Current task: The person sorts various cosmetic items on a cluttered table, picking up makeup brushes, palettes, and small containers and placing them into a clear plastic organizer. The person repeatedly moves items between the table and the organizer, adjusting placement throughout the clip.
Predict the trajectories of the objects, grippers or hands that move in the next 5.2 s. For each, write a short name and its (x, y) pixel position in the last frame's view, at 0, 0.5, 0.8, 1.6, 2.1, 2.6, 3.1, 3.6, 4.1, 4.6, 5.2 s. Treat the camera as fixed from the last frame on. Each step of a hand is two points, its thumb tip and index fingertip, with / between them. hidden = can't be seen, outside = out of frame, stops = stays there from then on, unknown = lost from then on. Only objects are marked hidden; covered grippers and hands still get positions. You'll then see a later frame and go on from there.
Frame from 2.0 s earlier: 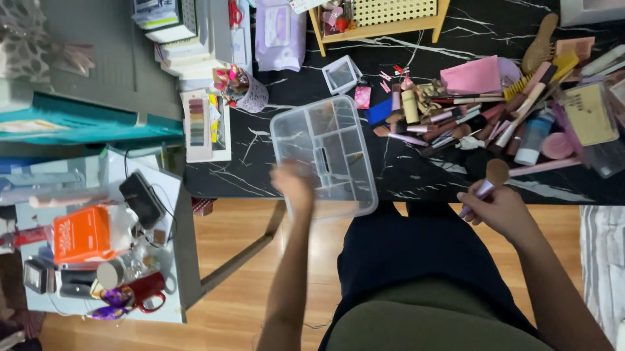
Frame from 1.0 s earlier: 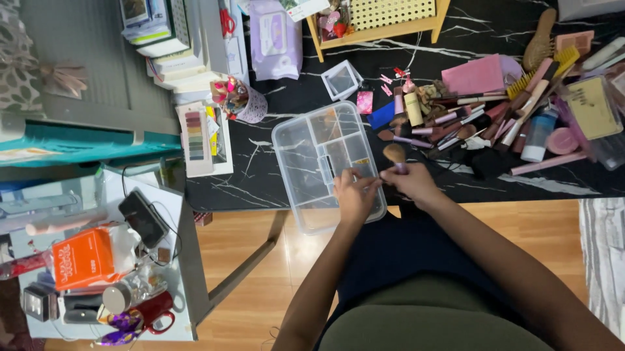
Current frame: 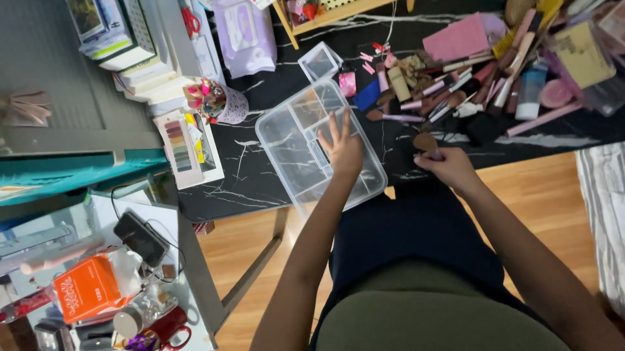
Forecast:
large powder brush with lavender handle: (434, 153) (405, 129) (416, 129) stops
small square jewelry box base: hidden hidden hidden hidden outside outside outside outside (542, 38) (563, 40) (530, 52)
pink square box lid: hidden hidden hidden hidden outside outside outside outside outside outside (607, 37)
left hand: (356, 142)/(359, 140) (359, 155)/(355, 154) (348, 149)/(345, 149) (452, 99)/(446, 91) outside (502, 2)/(498, 3) outside outside (512, 19)/(542, 17) (536, 10)/(562, 20) (492, 37)/(529, 46)
right hand: (411, 161)/(418, 160) (393, 136)/(405, 136) (417, 138)/(417, 129) (437, 105)/(439, 118) outside outside outside outside (624, 44)/outside outside (577, 75)/(580, 26)

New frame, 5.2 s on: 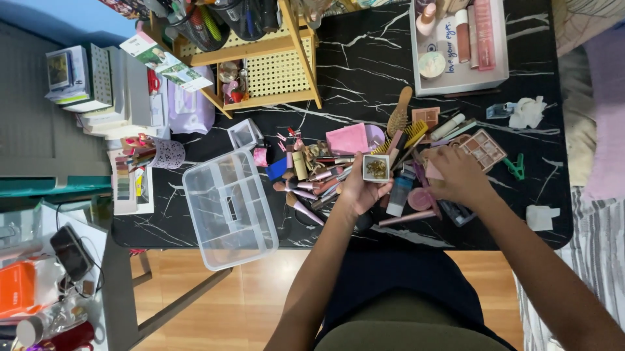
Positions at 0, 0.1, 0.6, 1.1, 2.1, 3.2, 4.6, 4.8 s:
small square jewelry box base: (376, 169) (378, 168) (394, 164) (398, 171) (447, 28) stops
pink square box lid: (436, 169) (439, 170) (401, 160) (402, 167) (447, 25) stops
wooden hairbrush: (399, 113) (399, 113) (399, 113) (399, 113) (399, 113) (444, 74) (458, 78) (458, 78)
yellow comb: (402, 138) (402, 138) (402, 138) (402, 138) (402, 138) (402, 138) (400, 125) (465, 42)
left hand: (356, 149)/(385, 162) (358, 149)/(387, 161) (381, 144)/(403, 149) (389, 147)/(407, 155) (335, 189)/(342, 182) (335, 189)/(344, 185) (307, 196)/(313, 191) (320, 182)/(327, 180)
right hand: (426, 190)/(426, 154) (431, 184)/(427, 157) (392, 180)/(393, 145) (391, 189)/(389, 149) (452, 33)/(449, 17) (452, 86)/(439, 67) (420, 126)/(404, 122) (491, 43)/(482, 33)

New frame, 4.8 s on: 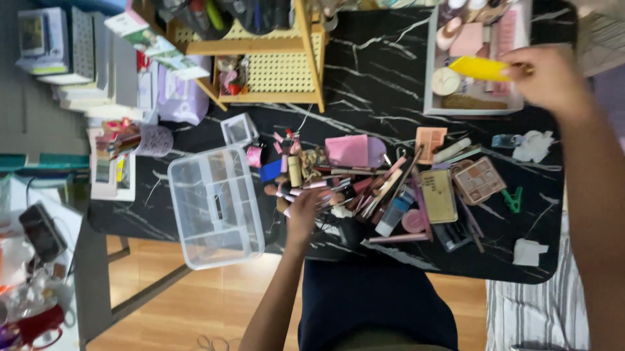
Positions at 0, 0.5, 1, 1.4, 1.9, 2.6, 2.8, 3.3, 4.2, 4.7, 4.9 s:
wooden hairbrush: (471, 102) (484, 105) (491, 97) (500, 101) (476, 73) (481, 103) (482, 105) (474, 104) stops
yellow comb: (485, 68) (531, 63) (548, 44) (547, 42) (469, 101) (500, 107) stops
small blue glass bottle: (506, 140) (506, 140) (506, 140) (506, 140) (506, 140) (506, 140) (506, 140) (525, 138) (471, 57) (485, 60) (475, 62)
left hand: (315, 192)/(322, 191) (482, 97)/(479, 89) (492, 100)/(486, 96) (487, 95)/(498, 95) (474, 86)/(469, 81) (478, 98)/(470, 104) (475, 98)/(469, 105) (475, 103)/(475, 101) (451, 62)/(453, 64) (464, 68)/(464, 65) (452, 79)/(457, 76)
right hand: (511, 72)/(503, 60) (566, 65)/(544, 61) (586, 44)/(564, 44) (575, 48)/(557, 41) (487, 89)/(481, 90) (596, 170)/(598, 165) (554, 166)/(554, 155) (532, 143)/(531, 129) (485, 65)/(476, 53) (487, 62)/(492, 58) (472, 64)/(482, 67)

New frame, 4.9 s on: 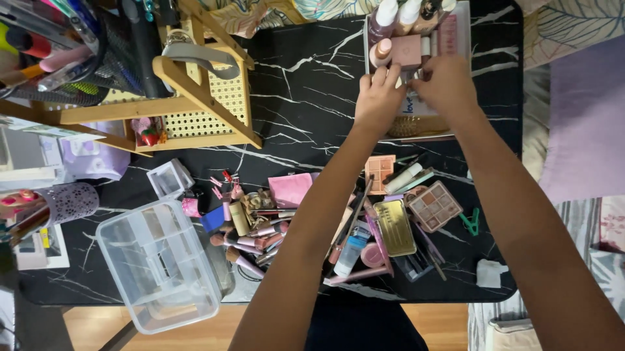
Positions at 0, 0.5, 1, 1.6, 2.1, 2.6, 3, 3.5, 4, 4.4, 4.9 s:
white square case with clear window: (168, 179) (168, 179) (168, 179) (168, 179) (168, 179) (168, 179) (179, 170) (171, 168) outside outside outside
left hand: (393, 95)/(398, 92) (387, 106)/(392, 90) (433, 292)/(446, 274) outside/(324, 326) (148, 290)/(117, 290) (114, 280)/(105, 267) (172, 181)/(164, 150) (177, 189)/(159, 146) outside outside outside
right hand: (410, 83)/(422, 85) (434, 106)/(437, 91) (444, 209)/(411, 202) (291, 268)/(226, 266) (298, 279)/(292, 272) (294, 294)/(289, 285) (316, 304)/(311, 293) (326, 305)/(321, 297) outside outside outside

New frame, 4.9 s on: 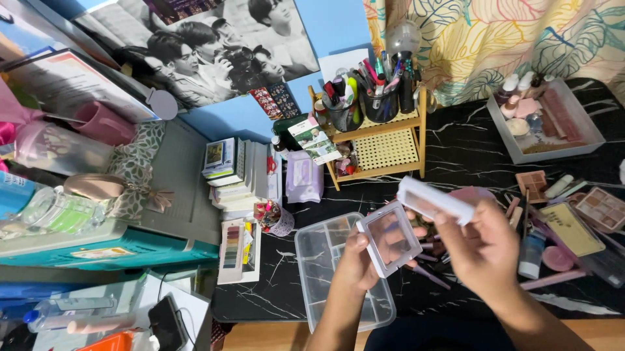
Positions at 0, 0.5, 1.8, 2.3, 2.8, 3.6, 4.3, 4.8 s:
clear plastic compartment organizer: (343, 274) (343, 274) (343, 274) (343, 274) (343, 274) (343, 274) (354, 264) (359, 252)
white square case with clear window: (436, 202) (400, 234) (501, 280) (433, 260) (370, 299) (364, 306) (378, 294) (378, 294)
white square case with clear window: (390, 238) (388, 239) (424, 280) (420, 266) hidden hidden hidden hidden
left hand: (368, 238)/(408, 213) (384, 245)/(391, 200) (426, 282)/(423, 259) (431, 282)/(411, 248) (373, 324)/(359, 280) (379, 327)/(359, 288) (330, 309)/(320, 301) (330, 290)/(320, 280)
right hand: (439, 221)/(441, 209) (410, 293)/(401, 251) (495, 297)/(488, 265) (446, 281)/(438, 262) (469, 271)/(464, 263) (423, 288)/(423, 282) (398, 292)/(407, 284) (425, 297)/(425, 292)

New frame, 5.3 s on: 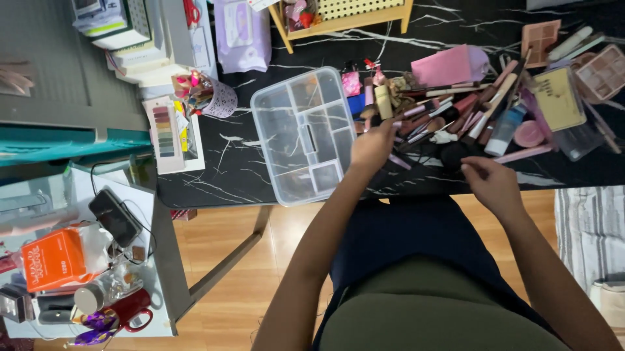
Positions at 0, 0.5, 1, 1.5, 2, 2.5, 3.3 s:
large powder brush with lavender handle: (394, 158) (393, 155) (400, 157) (378, 150) (370, 154) (350, 156) (281, 137)
short pink brush with black bristles: (376, 121) (366, 133) (353, 148) (275, 141) (299, 144) stops
left hand: (391, 132)/(390, 123) (394, 121)/(378, 127) (366, 150)/(343, 147) (280, 150)/(268, 143) (306, 149)/(300, 150) (302, 149)/(300, 152) (285, 144)/(275, 140)
right hand: (464, 168)/(461, 162) (396, 165)/(397, 162) (404, 172)/(412, 170) (371, 167)/(378, 162) (361, 170)/(369, 167) (341, 169)/(351, 168) (333, 176)/(333, 165)

